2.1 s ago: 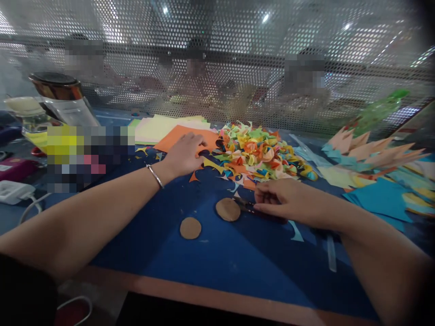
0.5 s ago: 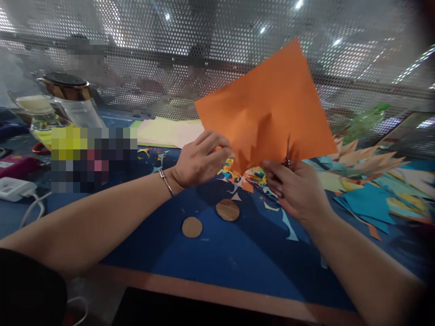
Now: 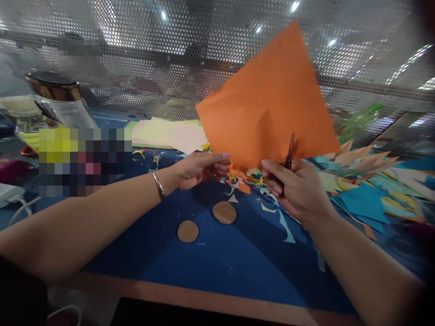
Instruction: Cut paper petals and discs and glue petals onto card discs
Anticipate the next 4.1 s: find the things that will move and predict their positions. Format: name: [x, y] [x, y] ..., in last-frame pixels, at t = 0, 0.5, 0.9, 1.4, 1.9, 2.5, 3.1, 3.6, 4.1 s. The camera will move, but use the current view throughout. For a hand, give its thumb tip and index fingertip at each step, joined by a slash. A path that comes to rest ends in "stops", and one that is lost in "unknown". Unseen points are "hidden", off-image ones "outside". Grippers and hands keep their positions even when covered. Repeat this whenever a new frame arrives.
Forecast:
orange paper sheet: [268, 104] [245, 112] [219, 105] [236, 119] [228, 127] [218, 131] [210, 131] [215, 135] [216, 135]
small dark scissors: [289, 159] [278, 165] [234, 211] [256, 179] [256, 178] [258, 176] [267, 167] [254, 174] [251, 176]
larger brown card disc: [224, 213] [224, 213] [221, 211] [242, 172] [240, 170] [236, 166] [225, 163] [229, 169] [229, 170]
left hand: [237, 158]/[230, 167] [229, 153]/[228, 154] [220, 149]/[221, 146] [234, 161]/[238, 165] [234, 163]/[242, 166] [237, 172]/[242, 166] [225, 165]/[227, 160] [230, 171]/[233, 165] [233, 172]/[236, 166]
right hand: [259, 160]/[267, 176] [252, 164]/[262, 181] [222, 224]/[221, 205] [237, 181]/[245, 165] [238, 179]/[246, 164] [241, 176]/[247, 161] [246, 173]/[256, 178] [236, 179]/[240, 163] [234, 181]/[239, 165]

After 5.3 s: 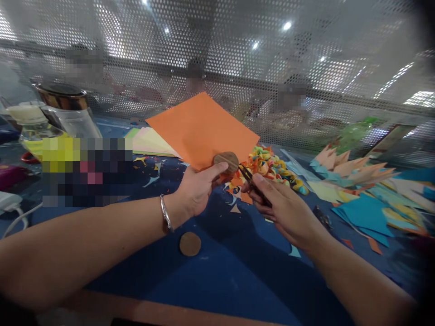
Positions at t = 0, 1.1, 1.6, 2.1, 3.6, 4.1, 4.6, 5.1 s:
orange paper sheet: [202, 131] [222, 144] [220, 144] [216, 145] [236, 129] [248, 121] [245, 117] [244, 142]
small dark scissors: [253, 185] [259, 179] [256, 177] [256, 180] [257, 185] stops
larger brown card disc: [226, 164] [238, 171] [237, 172] [237, 172] [229, 170] [229, 168] [225, 166] [232, 173]
left hand: [230, 164]/[227, 156] [243, 171]/[240, 162] [243, 172]/[239, 163] [244, 172]/[239, 163] [235, 171]/[229, 167] [234, 172]/[233, 170] [228, 169]/[227, 170] [237, 174]/[231, 175]
right hand: [252, 173]/[245, 193] [261, 168]/[252, 191] [257, 171]/[254, 192] [255, 170]/[255, 194] [252, 171]/[248, 195] [248, 175]/[248, 197] [247, 176]/[247, 193] [255, 172]/[246, 193]

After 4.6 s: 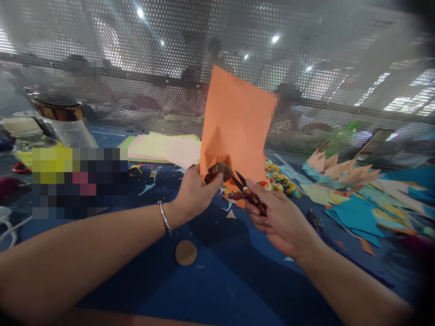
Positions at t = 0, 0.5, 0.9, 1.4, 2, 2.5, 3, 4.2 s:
orange paper sheet: [237, 125] [237, 149] [253, 145] [259, 143] [254, 151] [252, 161] [238, 160] [245, 167]
small dark scissors: [249, 192] [250, 190] [251, 189] [248, 188] [248, 188] [248, 186] [247, 183] [250, 182]
larger brown card disc: [220, 172] [227, 179] [231, 182] stops
left hand: [223, 175]/[222, 176] [231, 180]/[226, 181] [236, 182]/[231, 184] [240, 183]/[231, 183] [241, 184]/[238, 179] [241, 187]/[235, 178] stops
right hand: [241, 182]/[242, 199] [248, 178]/[241, 199] [250, 176]/[246, 198] [248, 178]/[247, 200] [247, 179]/[250, 202] [246, 181]/[250, 203] [248, 181]/[252, 203] [252, 182]/[257, 202]

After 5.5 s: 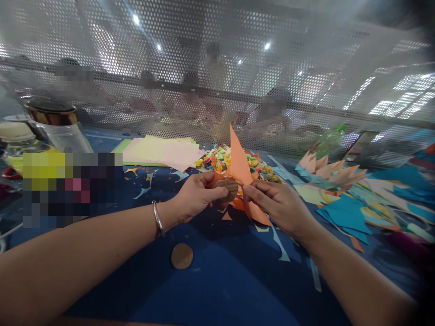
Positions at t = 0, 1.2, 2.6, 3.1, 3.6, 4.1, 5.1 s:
orange paper sheet: [241, 170] [240, 174] [241, 174] [241, 173] [241, 173] [241, 173] [231, 167]
larger brown card disc: [226, 190] [225, 190] [227, 190] [226, 190] [227, 190] [226, 191] [239, 211]
left hand: [233, 193]/[228, 188] [230, 191]/[229, 187] [233, 194]/[234, 189] [232, 194]/[233, 189] [233, 193]/[232, 189] [232, 194]/[232, 189] [241, 219]/[244, 219]

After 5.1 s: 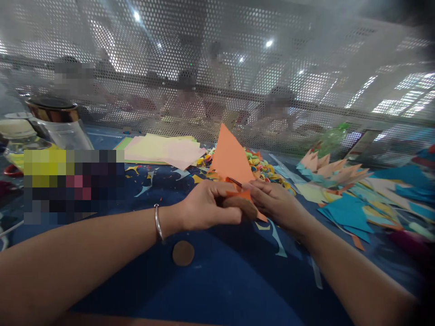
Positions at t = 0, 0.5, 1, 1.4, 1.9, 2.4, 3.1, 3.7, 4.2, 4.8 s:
orange paper sheet: [233, 165] [219, 183] stops
small dark scissors: [239, 186] [252, 185] [252, 179] [245, 182] [247, 185] stops
larger brown card disc: [241, 208] [231, 198] [230, 189] [224, 183] [232, 187] [233, 189] [229, 189] stops
left hand: [243, 217]/[246, 216] [235, 206]/[231, 206] [237, 188]/[237, 193] [232, 181]/[233, 185] [239, 187]/[241, 189] [239, 188]/[242, 190] [241, 189]/[238, 192] [240, 190]/[236, 198] [240, 193]/[234, 202] [241, 195]/[236, 202]
right hand: [241, 186]/[247, 202] [238, 192]/[243, 197] [246, 184]/[244, 192] [246, 182]/[245, 195] [247, 183]/[247, 199] [248, 185]/[250, 201] [247, 186]/[255, 205] [246, 187]/[257, 205] stops

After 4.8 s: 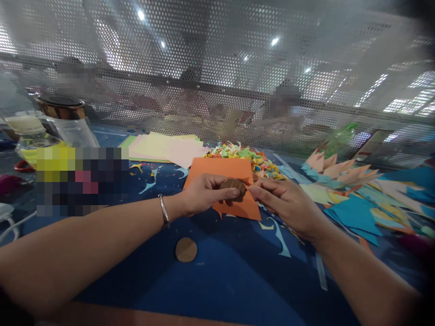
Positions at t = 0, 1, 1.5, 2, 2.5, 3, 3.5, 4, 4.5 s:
small dark scissors: [249, 187] [247, 190] [246, 191] [247, 192] [246, 194] [247, 195] [250, 186] [253, 184] [257, 186]
larger brown card disc: [233, 189] [232, 194] [231, 194] [231, 196] [231, 198] [232, 199] [238, 217] [233, 226] [228, 235]
left hand: [245, 194]/[240, 200] [244, 203]/[237, 207] [243, 204]/[234, 209] [247, 206]/[230, 211] [245, 210]/[237, 212] [247, 213]/[235, 215] [248, 229]/[249, 214] [245, 243]/[243, 230] [195, 170]/[193, 158]
right hand: [249, 187]/[262, 206] [247, 191]/[260, 207] [248, 191]/[261, 208] [247, 192]/[258, 208] [246, 195]/[256, 210] [245, 196]/[255, 211] [250, 186]/[267, 205] [247, 186]/[258, 198] [247, 190]/[260, 195]

